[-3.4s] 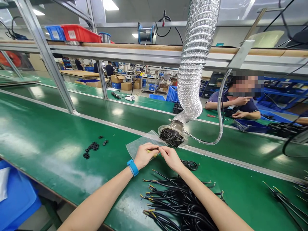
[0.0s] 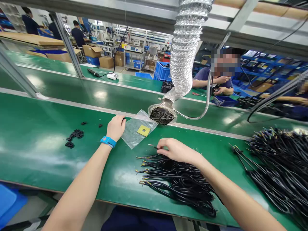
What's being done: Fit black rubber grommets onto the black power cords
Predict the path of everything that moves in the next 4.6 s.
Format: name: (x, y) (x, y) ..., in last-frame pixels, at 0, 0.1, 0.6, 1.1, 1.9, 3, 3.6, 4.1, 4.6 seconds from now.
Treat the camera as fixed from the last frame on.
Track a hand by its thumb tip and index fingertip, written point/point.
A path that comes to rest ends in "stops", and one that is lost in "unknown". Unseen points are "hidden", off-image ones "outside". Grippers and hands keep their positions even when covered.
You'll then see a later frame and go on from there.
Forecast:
black power cord: hidden hidden (170, 159) (173, 147) (170, 151) (177, 147) (180, 146) (181, 144) (182, 144)
black rubber grommet: (125, 118) (125, 119) (125, 119) (126, 120) (130, 121) (144, 128) (145, 130) (147, 132) (148, 132)
left hand: (124, 119)/(126, 118) (125, 119)/(126, 118) (125, 120)/(126, 119) (126, 121)/(127, 120) (130, 123)/(131, 122) (145, 127)/(145, 126) (145, 131)/(148, 128) (150, 134)/(148, 133) (148, 134)/(147, 132)
right hand: (157, 151)/(158, 155) (162, 150)/(163, 154) (160, 156)/(161, 158) (164, 127)/(157, 134) (150, 133)/(149, 136) (148, 130)/(148, 134) (148, 130)/(149, 134) (147, 130)/(150, 138) (149, 133)/(149, 137)

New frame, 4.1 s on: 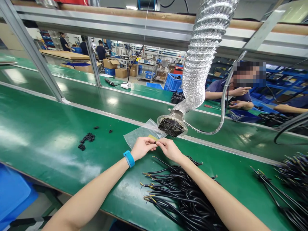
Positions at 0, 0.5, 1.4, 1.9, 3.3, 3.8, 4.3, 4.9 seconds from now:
black power cord: (192, 161) (193, 161) (193, 160) (192, 160) outside outside hidden hidden
black rubber grommet: hidden hidden hidden hidden hidden hidden (114, 122) (123, 123)
right hand: (156, 141)/(158, 149) (157, 143)/(157, 148) (157, 145)/(156, 148) (157, 144)/(160, 152) (306, 196)/(306, 199) outside (292, 191)/(296, 192) (171, 177)/(171, 181)

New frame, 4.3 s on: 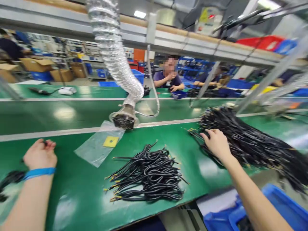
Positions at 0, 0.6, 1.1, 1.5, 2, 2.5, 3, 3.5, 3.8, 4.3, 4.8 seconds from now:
black power cord: hidden (139, 151) (142, 147) (144, 151) (145, 147) (144, 148) (144, 147) (146, 147) stops
black rubber grommet: (45, 143) (64, 139) (68, 138) (70, 137) (86, 134) (103, 140) (105, 141) (106, 141) (108, 144) (112, 143) (111, 144)
left hand: (45, 136)/(42, 139) (67, 137)/(67, 137) (69, 138)/(71, 137) (71, 138)/(73, 137) (88, 135)/(89, 132) (103, 141)/(107, 137) (106, 142)/(107, 138) (106, 142)/(108, 138) (108, 146)/(111, 142) stops
right hand: (198, 134)/(200, 133) (126, 167)/(127, 171) (118, 133)/(123, 139) (116, 141)/(118, 145) (115, 141)/(118, 144) (114, 140)/(112, 141) (113, 143)/(112, 143) (113, 143)/(112, 144) (112, 143)/(112, 144) (111, 143)/(115, 150) (112, 144)/(113, 147)

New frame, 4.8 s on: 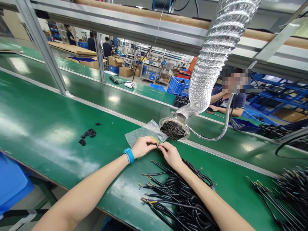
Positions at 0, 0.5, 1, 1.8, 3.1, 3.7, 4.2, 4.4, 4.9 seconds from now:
black power cord: (197, 174) (198, 175) (198, 174) (200, 162) outside outside hidden hidden hidden
black rubber grommet: (157, 145) (158, 146) (157, 147) (200, 130) hidden hidden hidden hidden hidden
left hand: (157, 146)/(159, 145) (159, 148)/(161, 144) (156, 149)/(158, 145) (158, 146)/(158, 146) (156, 149)/(154, 149) stops
right hand: (159, 146)/(157, 149) (158, 146)/(161, 153) (158, 147)/(158, 152) (202, 132)/(198, 137) outside (301, 224)/(305, 217) outside outside (289, 208)/(299, 206)

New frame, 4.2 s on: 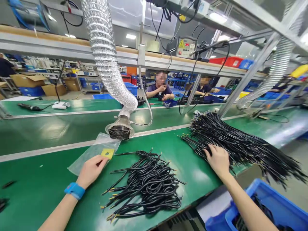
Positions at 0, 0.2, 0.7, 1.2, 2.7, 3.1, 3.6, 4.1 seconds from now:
black power cord: hidden hidden (138, 155) (142, 158) (145, 156) (146, 156) (145, 155) (143, 154)
black rubber grommet: (8, 184) (8, 184) (8, 184) hidden (84, 151) (99, 149) (104, 150) (110, 153)
left hand: (108, 159)/(109, 162) (108, 159)/(109, 162) (108, 158)/(109, 162) (67, 152)/(70, 155) (84, 152)/(88, 148) (100, 147)/(102, 145) (103, 150)/(107, 147) (111, 155)/(111, 153)
right hand: (206, 148)/(208, 144) (208, 144)/(209, 143) (192, 140)/(195, 136) (129, 160)/(126, 153) (117, 155)/(115, 158) (114, 149)/(113, 152) (114, 149)/(114, 154) (113, 153)/(114, 155)

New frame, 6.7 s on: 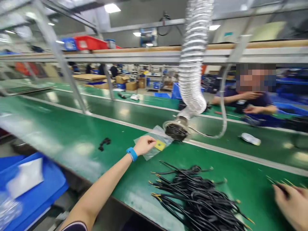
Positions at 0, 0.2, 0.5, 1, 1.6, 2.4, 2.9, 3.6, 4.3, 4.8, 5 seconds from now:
black power cord: hidden hidden (184, 172) (191, 173) (192, 163) (192, 165) (192, 161) stops
black rubber grommet: hidden hidden hidden hidden (118, 138) (138, 131) (158, 139) (158, 138) (161, 143) (163, 144) (163, 145)
left hand: (153, 140)/(154, 141) (124, 135)/(124, 134) (108, 139)/(107, 141) (116, 138)/(115, 141) (117, 138)/(119, 138) (138, 133)/(140, 129) (159, 139)/(159, 137) (158, 138)/(159, 136) (161, 143)/(162, 137) (162, 145)/(165, 138) (162, 145)/(165, 138)

